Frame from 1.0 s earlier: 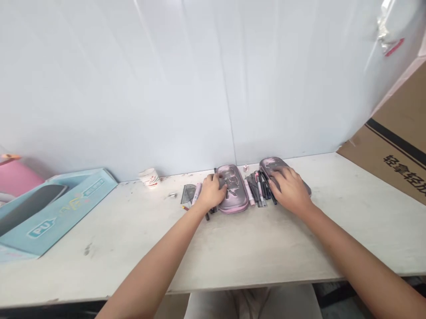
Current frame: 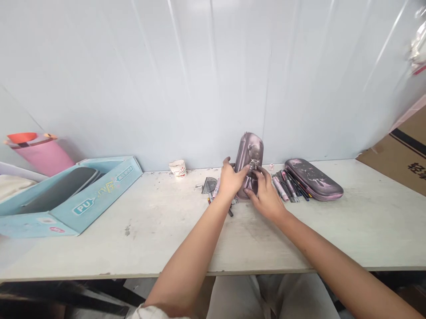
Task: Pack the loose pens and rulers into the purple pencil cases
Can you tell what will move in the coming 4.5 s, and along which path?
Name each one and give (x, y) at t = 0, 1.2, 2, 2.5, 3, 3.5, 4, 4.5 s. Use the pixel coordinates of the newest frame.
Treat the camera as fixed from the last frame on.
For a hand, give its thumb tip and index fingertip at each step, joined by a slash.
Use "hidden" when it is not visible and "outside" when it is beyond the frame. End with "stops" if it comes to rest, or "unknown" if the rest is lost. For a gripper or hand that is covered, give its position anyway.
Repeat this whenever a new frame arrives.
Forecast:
purple zip pencil case: (249, 163) (240, 173) (250, 161) (231, 163) (226, 163) (250, 172) (250, 182) (271, 180)
left hand: (248, 166)/(232, 158) (233, 184)/(238, 170) (237, 178)/(232, 164) (234, 173)/(230, 172) (226, 170)/(229, 170) (252, 169)/(243, 166) (240, 168)/(240, 170) unknown
right hand: (248, 189)/(253, 171) (272, 179)/(271, 178) (273, 157)/(271, 158) (270, 167)/(268, 169) (247, 187)/(246, 184) (265, 181)/(268, 176) (273, 195)/(269, 191) (297, 192)/(295, 195)

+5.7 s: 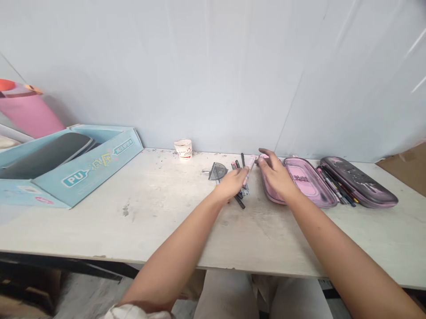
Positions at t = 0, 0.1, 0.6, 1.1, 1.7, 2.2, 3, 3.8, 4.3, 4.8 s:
thick pale pink marker: (250, 172) (253, 176) (258, 187) (251, 175) (193, 172) (205, 173) (224, 174) (225, 172) (226, 171) (264, 172)
left hand: (250, 169)/(249, 181) (256, 169)/(257, 184) (265, 173)/(269, 187) (253, 159)/(253, 175) (174, 156)/(183, 159) unknown
right hand: (259, 161)/(255, 154) (258, 159)/(253, 156) (265, 168)/(262, 165) (252, 162)/(251, 160) (197, 186)/(199, 182) (240, 206)/(249, 202) (257, 179)/(250, 178) (204, 189)/(205, 183) (253, 170)/(255, 167) (277, 165)/(279, 165)

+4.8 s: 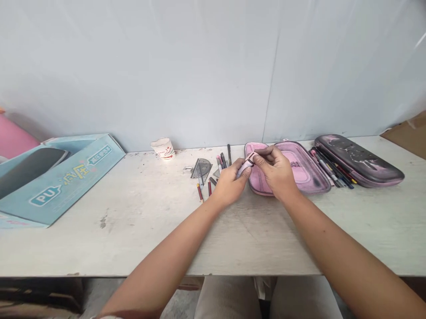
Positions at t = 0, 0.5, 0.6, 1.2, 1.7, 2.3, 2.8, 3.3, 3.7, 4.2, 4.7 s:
thick pale pink marker: (244, 166) (242, 167) (239, 165) (207, 164) (209, 168) (249, 149) (298, 134) (308, 164) stops
short black marker: (218, 189) (218, 189) (218, 189) (218, 189) (218, 189) (218, 189) (218, 189) (218, 189) (218, 189) (218, 189) (229, 172)
left hand: (250, 170)/(250, 167) (246, 169)/(242, 160) (243, 169)/(239, 159) (196, 149)/(214, 157) (191, 149)/(212, 159) (235, 124)/(254, 139) (293, 118)/(305, 133) (307, 151)/(295, 149) (284, 176)/(283, 172) (209, 179)/(212, 174) (224, 170)/(229, 176)
right hand: (253, 157)/(257, 156) (248, 160)/(249, 162) (247, 160)/(244, 163) (236, 172)/(226, 178) (232, 172)/(226, 182) (276, 152)/(266, 166) (315, 157)/(312, 156) (317, 161)/(320, 158) (312, 168)/(315, 166) (222, 194)/(229, 188) (236, 181)/(238, 182)

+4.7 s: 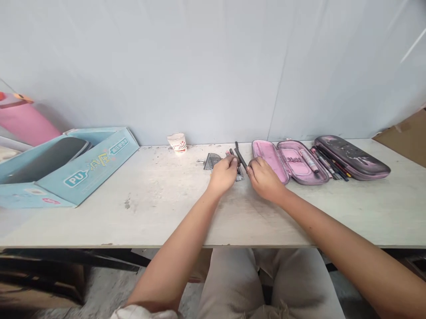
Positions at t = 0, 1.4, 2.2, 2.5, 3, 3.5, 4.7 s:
short black marker: (242, 160) (302, 159) (308, 166) stops
white pen with pink cap: (230, 160) (230, 160) (258, 163) (264, 158) (248, 155) (258, 155) (206, 151)
left hand: (236, 159)/(240, 165) (234, 163)/(223, 164) (266, 158)/(265, 169) (268, 161)/(264, 172) (240, 146)/(243, 145) (247, 154)/(246, 153) (203, 145)/(201, 147)
right hand: (248, 169)/(248, 171) (296, 160)/(296, 162) (267, 147)/(263, 148) (273, 148)/(270, 147) (262, 158)/(260, 169) (269, 156)/(267, 153) (226, 181)/(230, 179)

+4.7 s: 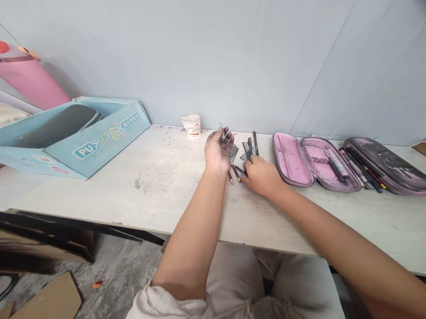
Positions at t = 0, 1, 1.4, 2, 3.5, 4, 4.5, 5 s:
white pen with pink cap: (223, 137) (260, 150) (248, 140) (251, 142) (284, 158) stops
left hand: (223, 130)/(220, 132) (272, 154)/(276, 147) (254, 142)/(254, 136) (258, 142)/(258, 138) (274, 162)/(277, 156) stops
right hand: (242, 173)/(246, 170) (277, 141)/(277, 133) (257, 143)/(260, 126) (263, 172)/(265, 169) (307, 154)/(303, 162) (303, 158)/(299, 162) (304, 158)/(302, 162) (306, 155)/(304, 166)

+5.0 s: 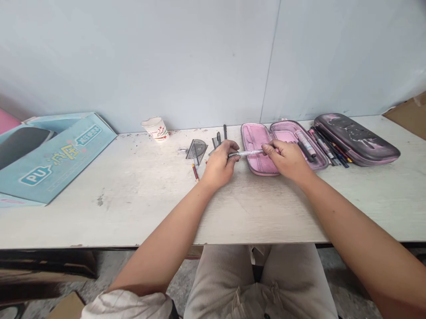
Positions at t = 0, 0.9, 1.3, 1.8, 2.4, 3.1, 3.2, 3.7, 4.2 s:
white pen with pink cap: (249, 152) (247, 143) (258, 156) (266, 156) (294, 116) (295, 138) (295, 140) (295, 150) (295, 150)
slim black pen: (214, 144) (214, 144) (214, 144) (214, 144) (214, 144) (214, 144) (214, 144) (214, 144) (226, 146)
left hand: (236, 157)/(238, 150) (249, 148)/(254, 141) (257, 165)/(251, 167) (260, 169)/(256, 168) (297, 134)/(297, 141) (297, 151)/(292, 151) (282, 150)/(279, 150) (217, 155)/(210, 152) (219, 150)/(224, 153)
right hand: (263, 147)/(266, 157) (267, 142)/(271, 159) (276, 136)/(281, 133) (276, 135)/(277, 134) (298, 117)/(278, 128) (298, 142)/(304, 140) (299, 145)/(306, 141) (232, 150)/(233, 148) (221, 145)/(222, 149)

